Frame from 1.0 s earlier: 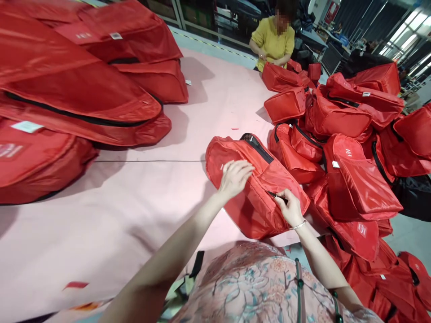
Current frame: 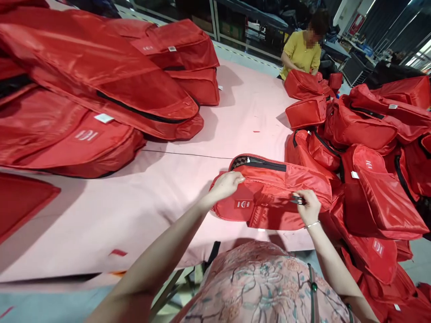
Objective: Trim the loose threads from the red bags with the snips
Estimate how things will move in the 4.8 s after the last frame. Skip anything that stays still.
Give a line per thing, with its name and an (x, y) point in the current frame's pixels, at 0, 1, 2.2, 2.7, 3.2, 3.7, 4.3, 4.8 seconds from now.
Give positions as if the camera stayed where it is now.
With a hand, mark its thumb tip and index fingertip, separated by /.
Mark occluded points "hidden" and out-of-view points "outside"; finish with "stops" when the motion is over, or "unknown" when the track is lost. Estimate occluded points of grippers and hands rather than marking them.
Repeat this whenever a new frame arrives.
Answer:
red bag with white logo: (271, 194) (277, 195) hidden hidden (282, 193) (276, 198) (261, 198) (215, 194)
black thread snips: (297, 199) (247, 199) hidden hidden (258, 201) (302, 224) (326, 206) (270, 237)
left hand: (243, 179)/(242, 184) (235, 197)/(246, 192) unknown
right hand: (298, 195)/(295, 194) (255, 201)/(250, 195) unknown

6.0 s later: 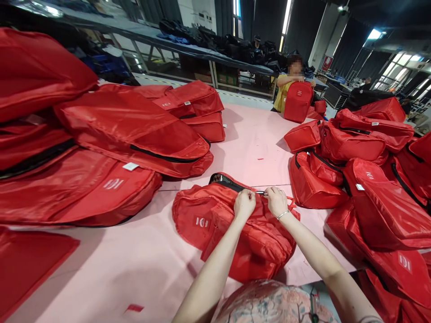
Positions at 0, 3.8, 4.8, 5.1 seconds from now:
red bag with white logo: (237, 226) (268, 199) (277, 201) (289, 205)
black thread snips: (263, 193) hidden (307, 216) (325, 221)
left hand: (252, 193)/(254, 196) (293, 233)/(290, 206) (260, 177)/(260, 180) (269, 180)/(271, 180)

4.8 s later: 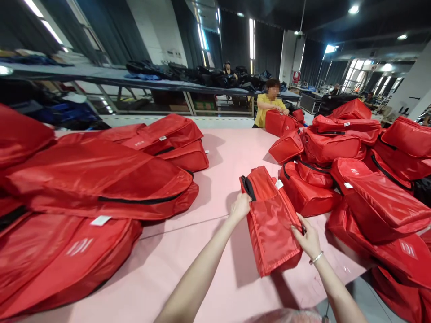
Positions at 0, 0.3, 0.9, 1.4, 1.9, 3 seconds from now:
red bag with white logo: (271, 220) (283, 221) (283, 220) (276, 222) (271, 226) (272, 228)
black thread snips: (302, 228) (321, 228) (324, 210) (299, 232) (276, 261) (280, 246)
left hand: (248, 198)/(250, 201) (257, 200)/(260, 199) unknown
right hand: (294, 227)/(296, 213) (309, 230)/(309, 221) (320, 211)/(320, 206) (295, 235)/(293, 231) (283, 251)/(276, 250) (278, 249)/(280, 246)

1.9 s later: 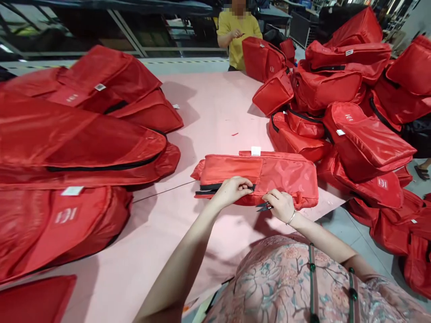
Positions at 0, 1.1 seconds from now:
black thread snips: (264, 207) (266, 196)

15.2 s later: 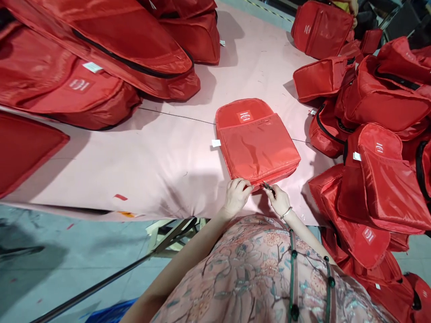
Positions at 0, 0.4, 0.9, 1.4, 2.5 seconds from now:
black thread snips: (268, 188) (263, 189) (263, 188) (264, 188) (259, 187)

